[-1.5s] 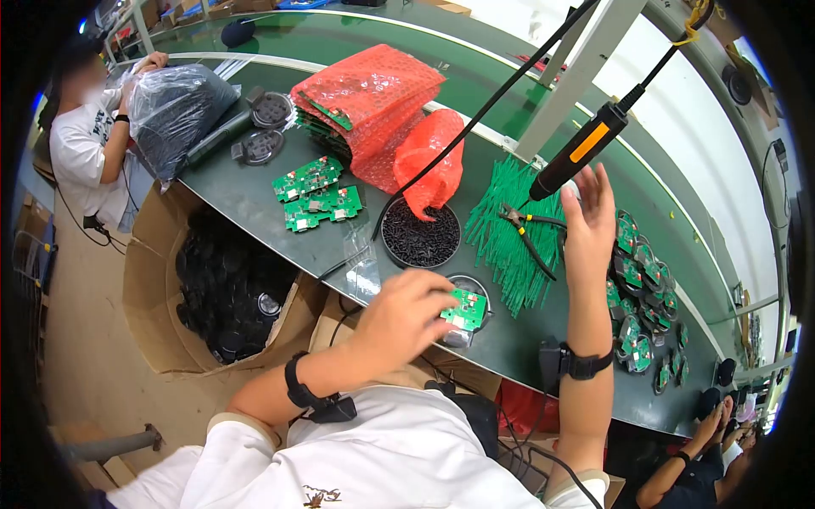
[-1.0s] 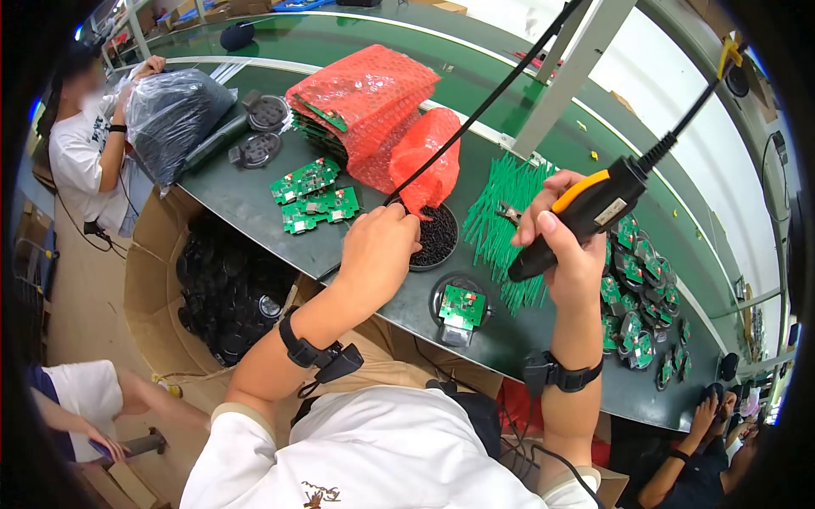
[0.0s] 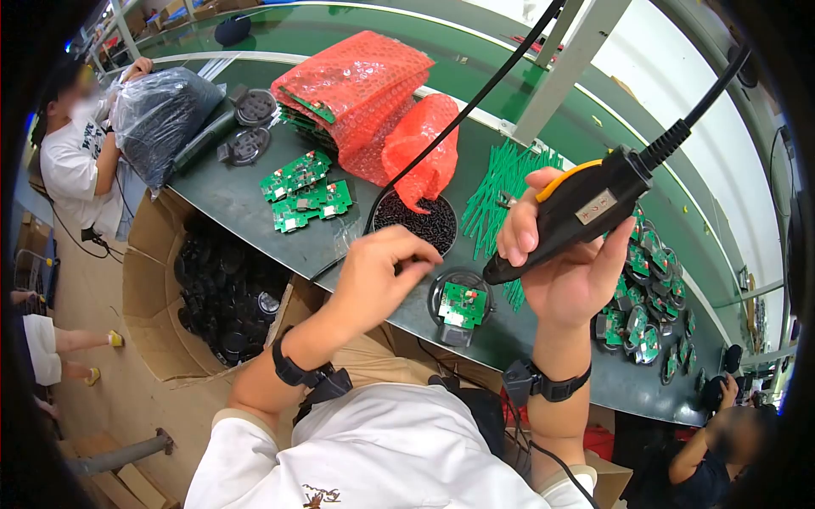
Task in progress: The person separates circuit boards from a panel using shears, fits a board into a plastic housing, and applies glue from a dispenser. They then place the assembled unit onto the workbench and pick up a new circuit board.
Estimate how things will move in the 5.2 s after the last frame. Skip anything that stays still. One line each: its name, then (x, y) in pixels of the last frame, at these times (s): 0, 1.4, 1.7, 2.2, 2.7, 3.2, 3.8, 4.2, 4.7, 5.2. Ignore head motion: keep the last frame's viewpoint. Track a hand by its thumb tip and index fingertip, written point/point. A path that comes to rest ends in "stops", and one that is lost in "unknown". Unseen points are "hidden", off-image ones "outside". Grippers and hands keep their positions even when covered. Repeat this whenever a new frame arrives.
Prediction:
black and orange electric screwdriver: (573, 211) (570, 243) (565, 241) (557, 241) (552, 240) (575, 202) (501, 103) (510, 112) (533, 116) (526, 118)
left hand: (427, 266)/(431, 258) (447, 299)/(446, 272) (459, 356)/(458, 310) (453, 352)/(455, 313) (453, 351)/(456, 312) (452, 342)/(452, 308) (404, 204)/(389, 198) stops
right hand: (648, 220)/(534, 173) (575, 253)/(526, 219) (540, 250)/(517, 218) (525, 252)/(506, 220) (491, 247)/(499, 230) (531, 186)/(511, 167) (463, 71)/(457, 85) (475, 76)/(463, 82) (511, 79)/(495, 82) (496, 82)/(491, 92)

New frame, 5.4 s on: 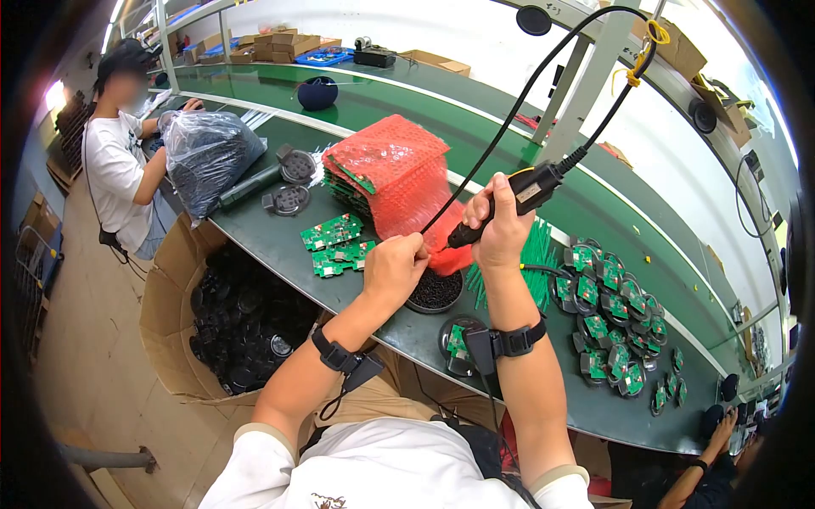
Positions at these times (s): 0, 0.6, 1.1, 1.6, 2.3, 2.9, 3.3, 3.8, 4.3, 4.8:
black and orange electric screwdriver: (516, 200) (496, 187) (519, 180) (574, 189) (588, 254) (576, 244) (581, 226) stops
black housing with green circuit board: (457, 344) (457, 344) (457, 344) (457, 344) (457, 344) (466, 343) (467, 337) (513, 359) (513, 370) (513, 372)
red bubble wrap: (439, 229) (437, 228) (437, 222) (438, 201) (446, 220) stops
left hand: (425, 258)/(418, 253) (438, 260)/(432, 230) (435, 256)/(430, 234) (461, 239)/(457, 218) (458, 287)/(468, 270) (461, 377)/(461, 328) (461, 371)/(456, 323) (499, 366)/(507, 342) (485, 366)/(512, 349) (483, 366)/(515, 353)
right hand: (496, 175)/(491, 184) (550, 179)/(475, 170) (575, 175)/(495, 161) (631, 189)/(557, 161) (628, 250)/(569, 224) (559, 253)/(556, 223) (544, 325)/(548, 303) (531, 373)/(539, 370) (531, 377)/(538, 369) (540, 379)/(542, 362)

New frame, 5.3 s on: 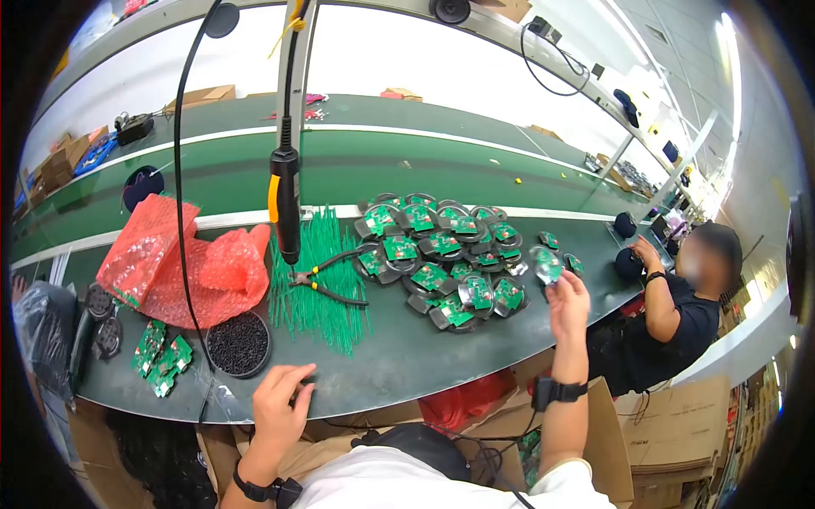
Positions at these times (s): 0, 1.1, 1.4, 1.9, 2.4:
black and yellow cutting pliers: (317, 279) (317, 279) (317, 279) (314, 279) (336, 241)
left hand: (310, 388)/(313, 370) (313, 396)/(311, 386) stops
right hand: (561, 279)/(562, 273) (564, 317)/(563, 315) (446, 277)/(445, 276) (314, 293)/(326, 280) (335, 240)/(345, 235)

